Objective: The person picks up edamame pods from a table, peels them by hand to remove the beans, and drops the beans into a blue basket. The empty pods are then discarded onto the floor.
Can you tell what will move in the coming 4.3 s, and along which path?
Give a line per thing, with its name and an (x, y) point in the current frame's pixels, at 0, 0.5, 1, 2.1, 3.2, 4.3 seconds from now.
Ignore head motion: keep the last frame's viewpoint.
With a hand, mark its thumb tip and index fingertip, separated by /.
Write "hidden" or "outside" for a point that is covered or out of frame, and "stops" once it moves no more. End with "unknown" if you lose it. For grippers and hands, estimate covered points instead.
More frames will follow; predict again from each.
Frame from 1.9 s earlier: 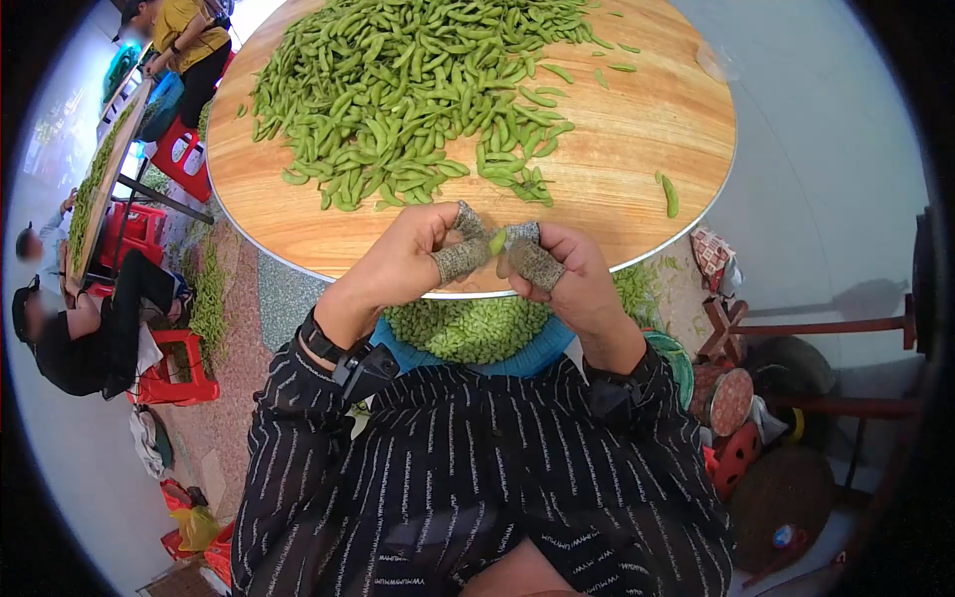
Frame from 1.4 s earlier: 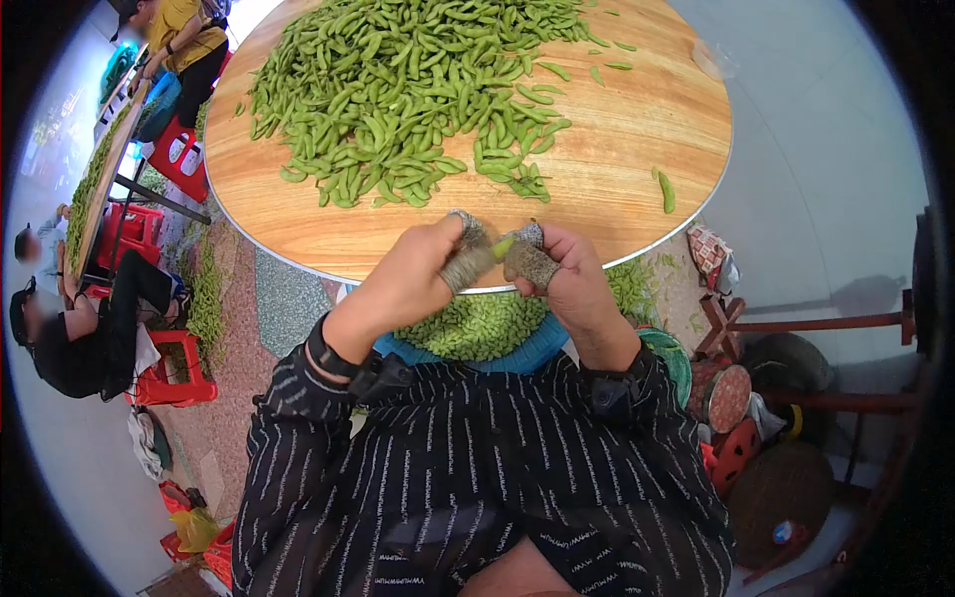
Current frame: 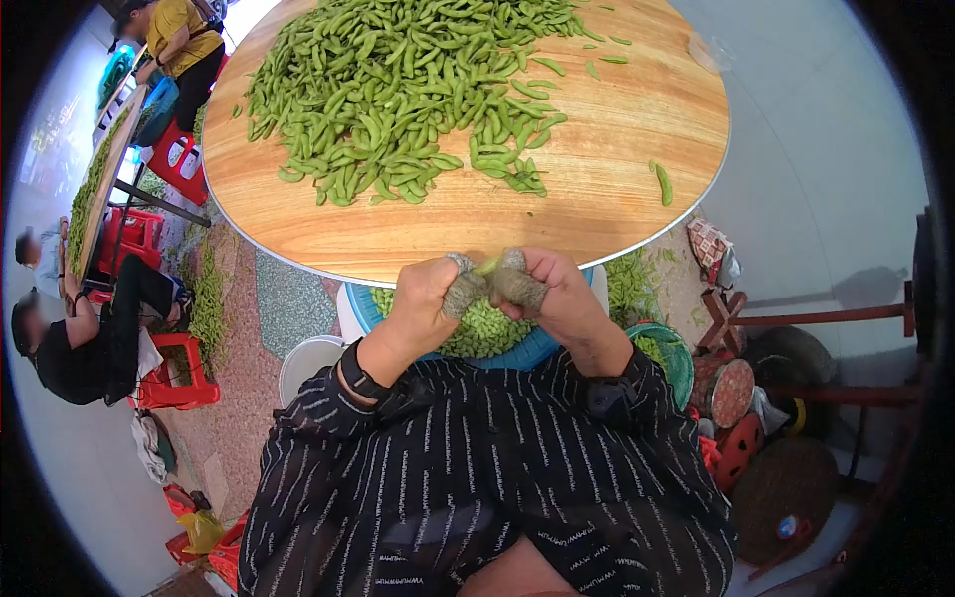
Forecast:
green edamame pods: (486, 267) (486, 267) (480, 283) (529, 295) hidden hidden
green edamame pods: hidden hidden hidden hidden (490, 146) (502, 252)
left hand: (481, 284)/(477, 270) (486, 293)/(474, 274) (467, 271)/(478, 281) (463, 275)/(464, 263) (486, 155)/(482, 148) (478, 280)/(481, 251)
right hand: (498, 284)/(488, 283) (502, 280)/(492, 277) (492, 300)/(485, 286) (542, 308)/(543, 296) (522, 241)/(514, 197) (526, 270)/(516, 266)

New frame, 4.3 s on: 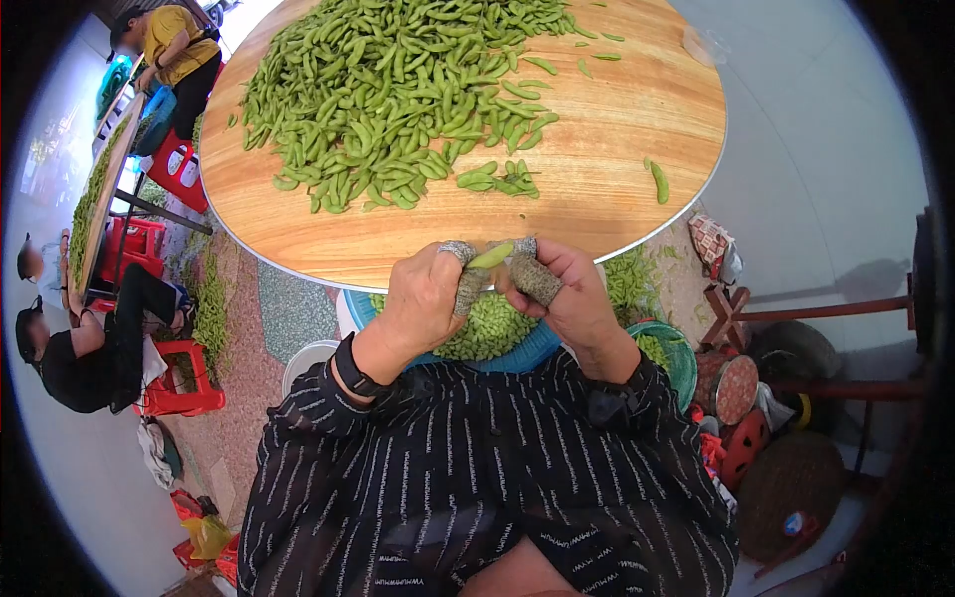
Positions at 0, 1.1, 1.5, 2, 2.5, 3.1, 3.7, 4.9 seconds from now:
green edamame pods: (491, 257) (489, 269) (471, 290) hidden hidden hidden hidden hidden
green edamame pods: hidden hidden hidden (474, 174) (464, 164) (475, 203) (463, 204) (475, 255)
left hand: (469, 284)/(470, 256) (491, 279)/(489, 278) (469, 298)/(478, 290) (469, 270)/(482, 244) (448, 179)/(436, 169) (468, 228)/(461, 212) (453, 231)/(461, 245) (476, 276)/(468, 264)
right hand: (515, 274)/(505, 270) (497, 287)/(491, 281) (487, 308)/(482, 298) (661, 339)/(665, 330) (565, 290)/(561, 283) (492, 220)/(481, 204) (501, 240)/(501, 218) (481, 276)/(477, 274)

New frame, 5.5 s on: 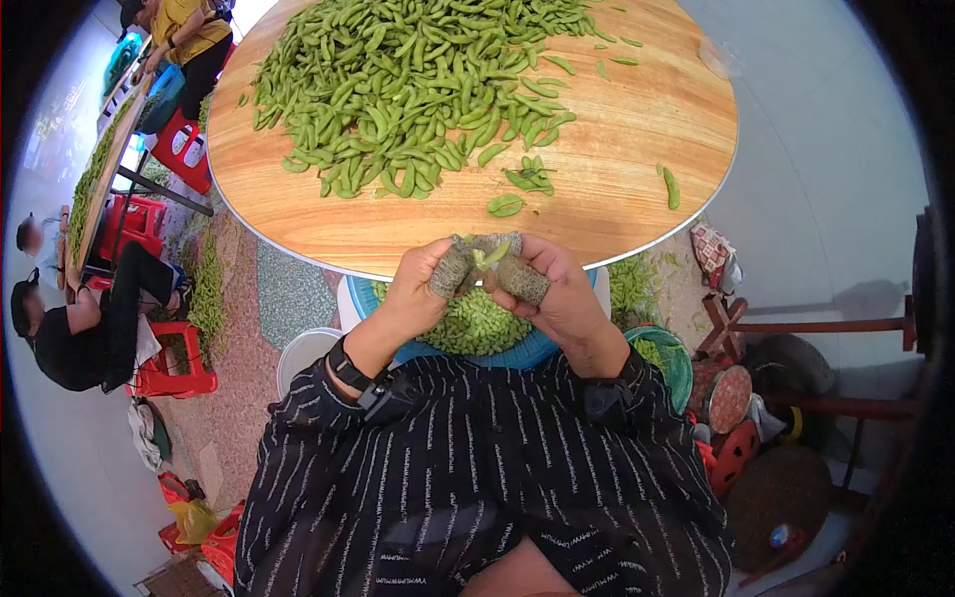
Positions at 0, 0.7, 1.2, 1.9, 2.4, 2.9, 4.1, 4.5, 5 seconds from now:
green edamame pods: (489, 257) (495, 270) (481, 266) (477, 267) (462, 253) (498, 223) (509, 227) (501, 231) (492, 227)
left hand: (470, 258)/(480, 263) (476, 261)/(486, 276) (477, 284)/(467, 260) (456, 251)/(473, 256) (447, 260)/(459, 262) (430, 238)/(427, 229) (487, 247)/(487, 218) (488, 250)/(486, 225) (493, 257)/(492, 234)
right hand: (502, 271)/(486, 252) (500, 286)/(485, 264) (498, 274)/(488, 256) (495, 279)/(481, 266) (489, 275)/(475, 260) (509, 234)/(509, 228) (513, 244)/(504, 230) (505, 257)/(498, 237) (499, 256)/(498, 227)

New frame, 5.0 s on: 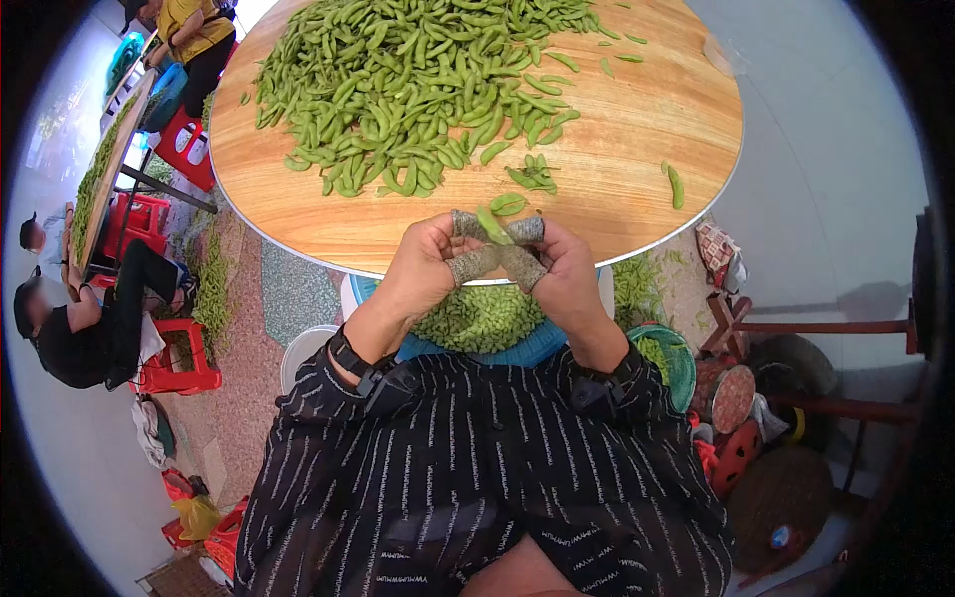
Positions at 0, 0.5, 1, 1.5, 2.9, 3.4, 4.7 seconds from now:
green edamame pods: (494, 227) (477, 230) (483, 244) (558, 275) hidden hidden hidden
green edamame pods: hidden hidden hidden hidden (511, 241) (512, 260) (508, 248)
left hand: (495, 257)/(494, 233) (487, 242)/(485, 232) (483, 277)/(485, 255) (460, 256)/(464, 241) (496, 252)/(503, 247) (489, 273)/(494, 267) (504, 262)/(499, 253)
right hand: (501, 256)/(500, 226) (511, 269)/(503, 252) (522, 288)/(514, 270) (579, 291)/(575, 292) (532, 266)/(521, 263) (525, 267)/(518, 270) (509, 267)/(501, 258)

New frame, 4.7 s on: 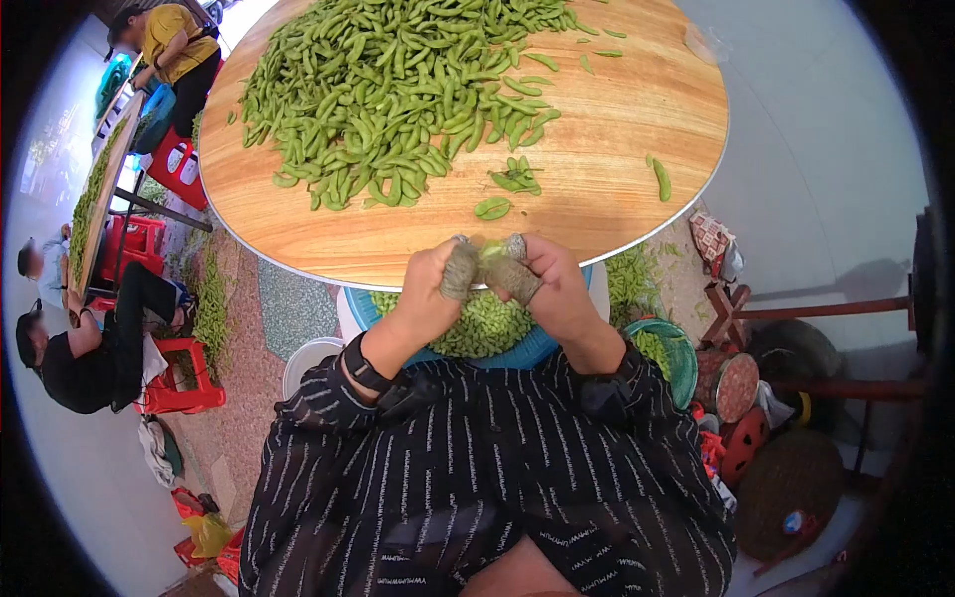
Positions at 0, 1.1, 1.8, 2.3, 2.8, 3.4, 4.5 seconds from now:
green edamame pods: (491, 252) (456, 285) hidden hidden hidden hidden hidden
green edamame pods: hidden hidden hidden (471, 126) (469, 225) (481, 238) (486, 244)
left hand: (488, 266)/(484, 257) (455, 283)/(467, 282) (485, 148)/(468, 143) (461, 139)/(450, 129) (455, 241)/(455, 224) (459, 251)/(463, 235) (473, 277)/(462, 255)
right hand: (493, 271)/(486, 263) (489, 301)/(487, 288) (661, 345)/(665, 344) (582, 281)/(580, 271) (504, 234)/(489, 234) (501, 241)/(493, 240) (503, 262)/(489, 252)

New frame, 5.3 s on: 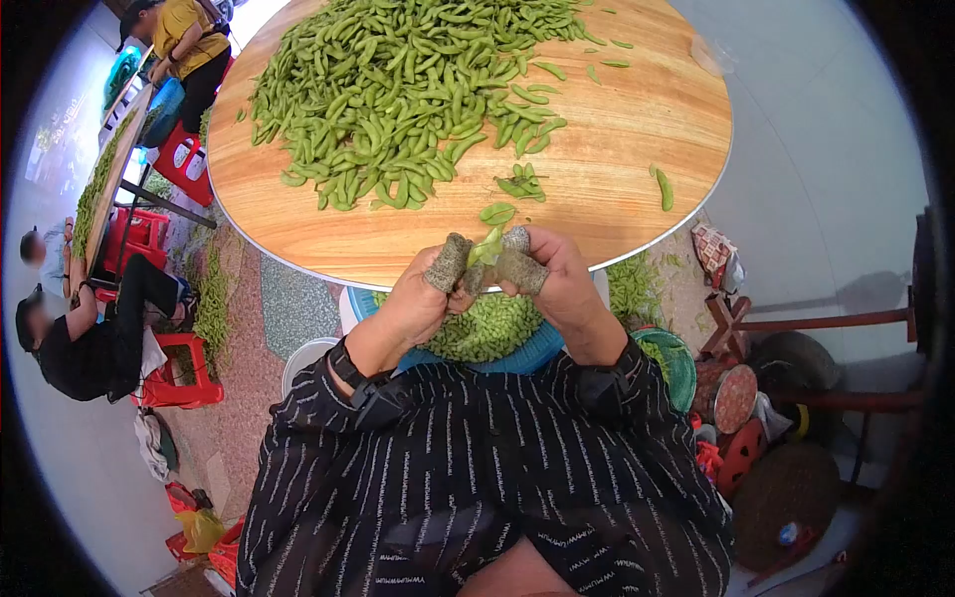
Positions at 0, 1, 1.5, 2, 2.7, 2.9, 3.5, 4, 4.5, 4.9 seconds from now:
green edamame pods: (485, 249) (485, 245) (478, 249) (474, 253) (471, 258) (469, 267) (483, 273) (477, 283) (482, 282) (470, 283)
left hand: (458, 241)/(479, 270) (468, 288)/(465, 265) (451, 247)/(466, 259) (460, 271)/(455, 250) (469, 270)/(478, 262) (466, 274)/(481, 272) (466, 289)/(474, 264) (460, 296)/(474, 273) (466, 294)/(471, 281) (461, 294)/(463, 271)
right hand: (502, 265)/(494, 257) (491, 272)/(485, 268) (485, 276)/(477, 260) (497, 261)/(486, 263) (502, 291)/(492, 269) (499, 299)/(495, 280) (505, 272)/(500, 285) (496, 303)/(494, 293) (501, 288)/(495, 284) (492, 290)/(490, 290)

